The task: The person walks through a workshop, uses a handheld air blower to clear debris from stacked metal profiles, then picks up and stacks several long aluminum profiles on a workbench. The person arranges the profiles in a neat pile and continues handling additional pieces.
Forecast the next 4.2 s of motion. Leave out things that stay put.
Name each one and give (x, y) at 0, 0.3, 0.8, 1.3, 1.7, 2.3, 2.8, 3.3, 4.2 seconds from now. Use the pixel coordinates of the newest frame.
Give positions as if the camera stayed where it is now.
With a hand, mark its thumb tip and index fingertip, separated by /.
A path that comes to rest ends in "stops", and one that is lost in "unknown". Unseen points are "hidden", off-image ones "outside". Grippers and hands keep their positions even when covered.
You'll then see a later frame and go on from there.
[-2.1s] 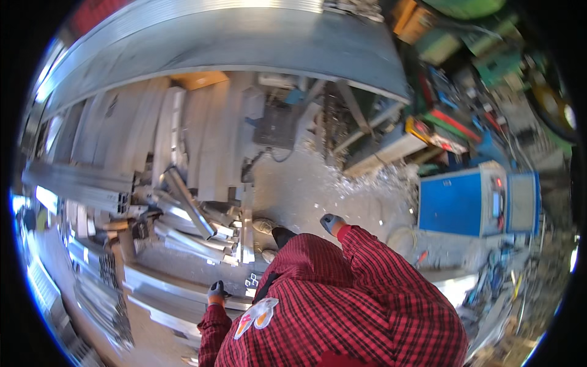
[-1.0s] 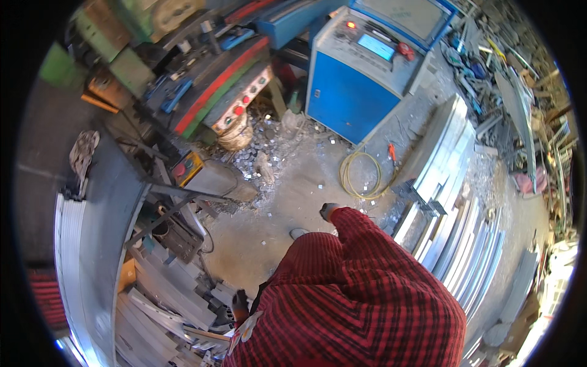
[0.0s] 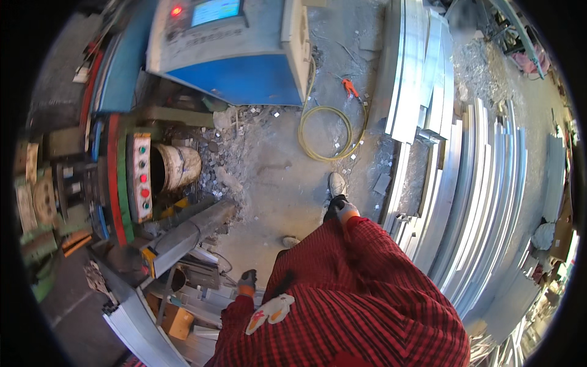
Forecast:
orange air blow gun with yellow hose: (349, 87) (349, 87) (349, 87) (357, 87) (343, 109) (288, 134) (316, 153) (176, 198) (269, 342)
left hand: (252, 270)/(255, 270) (292, 240)/(285, 236) (311, 248)/(296, 229) (307, 247)/(294, 225) (310, 211)/(302, 196) (317, 205)/(324, 194) (321, 265)/(320, 247) (286, 315)/(274, 309) outside
right hand: (333, 207)/(340, 204) (353, 190)/(353, 191) (341, 170)/(343, 172) (341, 152)/(342, 152) (339, 167)/(339, 163) (334, 151)/(318, 163) (315, 132)/(315, 152) (217, 285)/(208, 277) (271, 366)/outside

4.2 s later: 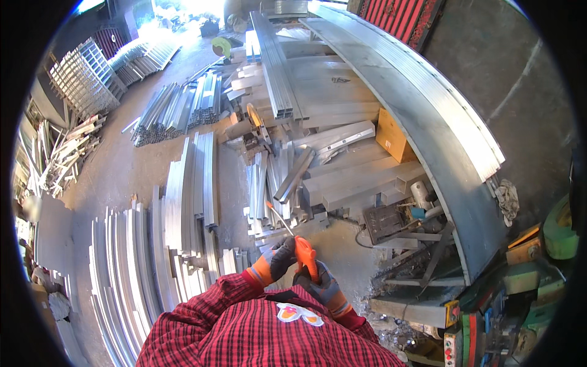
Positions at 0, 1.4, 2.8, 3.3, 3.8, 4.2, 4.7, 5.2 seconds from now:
orange air blow gun with yellow hose: (305, 255) (296, 141) (287, 132) (287, 132) (297, 141) (308, 139) stops
left hand: (292, 248)/(302, 245) (254, 255)/(255, 257) (259, 252)/(259, 255) stops
right hand: (302, 281)/(305, 263) (285, 154)/(287, 155) (278, 146)/(281, 147) (279, 146)/(281, 147) (288, 153)/(289, 155) (300, 152)/(301, 151) (297, 150)/(296, 153) (293, 146)/(292, 149)

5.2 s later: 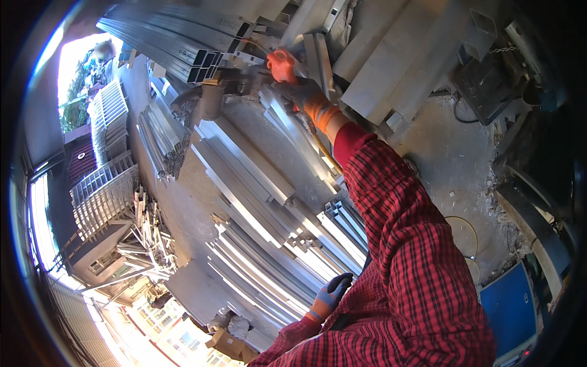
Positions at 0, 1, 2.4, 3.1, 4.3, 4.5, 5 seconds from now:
orange air blow gun with yellow hose: (282, 66) (287, 64) (257, 98) (264, 82) (258, 93) (257, 95) (256, 101)
left hand: (347, 281)/(350, 274) (377, 267)/(362, 256) (378, 259)/(369, 255) (379, 257)/(368, 254) stops
right hand: (275, 86)/(278, 89) (296, 83)/(301, 71) (268, 111)/(269, 102) (269, 100)/(268, 88) (265, 112)/(266, 102) (264, 113)/(264, 103) (263, 117)/(262, 108)

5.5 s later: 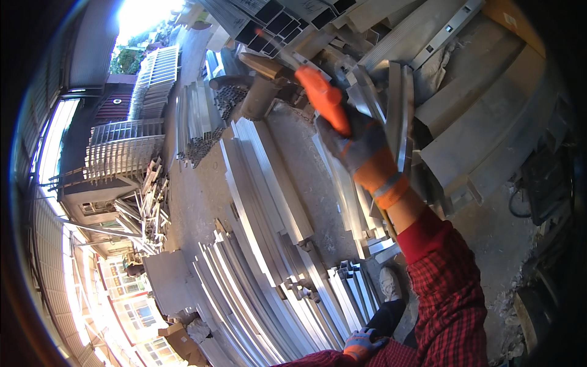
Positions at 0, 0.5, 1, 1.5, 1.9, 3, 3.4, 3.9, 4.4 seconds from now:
orange air blow gun with yellow hose: (321, 95) (314, 109) (316, 124) (314, 98) (321, 89) (424, 107) (432, 82) (401, 106) (409, 119)
left hand: (386, 338)/(375, 332) (387, 338)/(374, 332) (388, 338)/(374, 331) (388, 337)/(375, 331) (387, 337)/(374, 331) (388, 336)/(374, 329) (383, 341)/(371, 329) (369, 357)/(355, 340) (375, 362)/(357, 345)
right hand: (319, 128)/(322, 112) (320, 133)/(323, 119) (326, 152)/(332, 136) (320, 127)/(327, 115) (329, 127)/(338, 107) (401, 145)/(399, 132) (434, 114)/(429, 108) (394, 146)/(390, 139) (392, 148)/(388, 151)

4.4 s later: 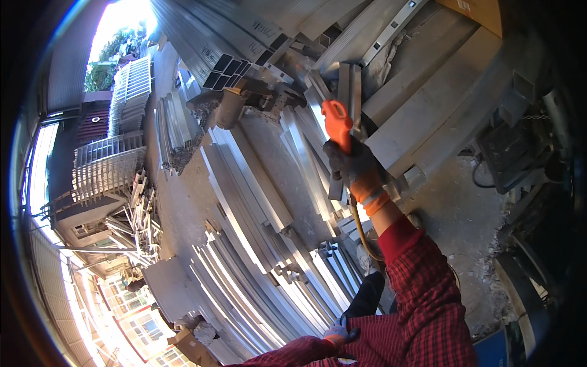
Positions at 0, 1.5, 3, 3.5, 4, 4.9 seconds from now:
orange air blow gun with yellow hose: (337, 123) (308, 102) (453, 322) (451, 339) outside (495, 357)
left hand: (360, 329)/(343, 315) (354, 316)/(343, 304) (332, 285)/(331, 279) (388, 319)/(396, 310) outside (496, 357)/(487, 355)
right hand: (324, 147)/(323, 149) (293, 138)/(293, 140) (437, 329)/(440, 329) (432, 355)/(446, 338) outside outside

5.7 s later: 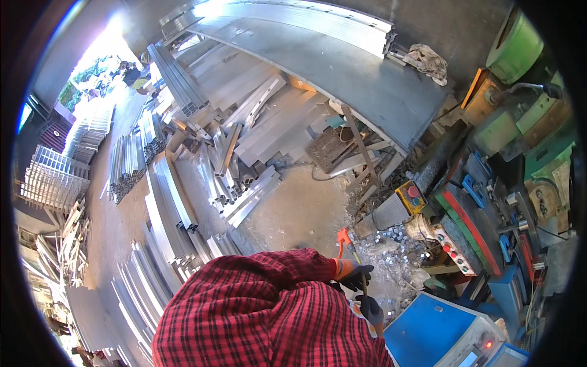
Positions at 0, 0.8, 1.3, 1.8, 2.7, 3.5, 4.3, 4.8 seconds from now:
orange air blow gun with yellow hose: (345, 239) (378, 339) outside outside outside hidden hidden hidden
left hand: (373, 268)/(368, 281) (317, 339)/(318, 338) (329, 277)/(322, 274) (339, 322)/(339, 317) (334, 313)/(329, 309) (318, 303)/(312, 300) (233, 269)/(236, 275) (205, 258)/(211, 263)
right hand: (365, 300)/(359, 297) (354, 350)/(356, 350) outside outside outside outside (276, 236)/(275, 230) (219, 199)/(218, 195)

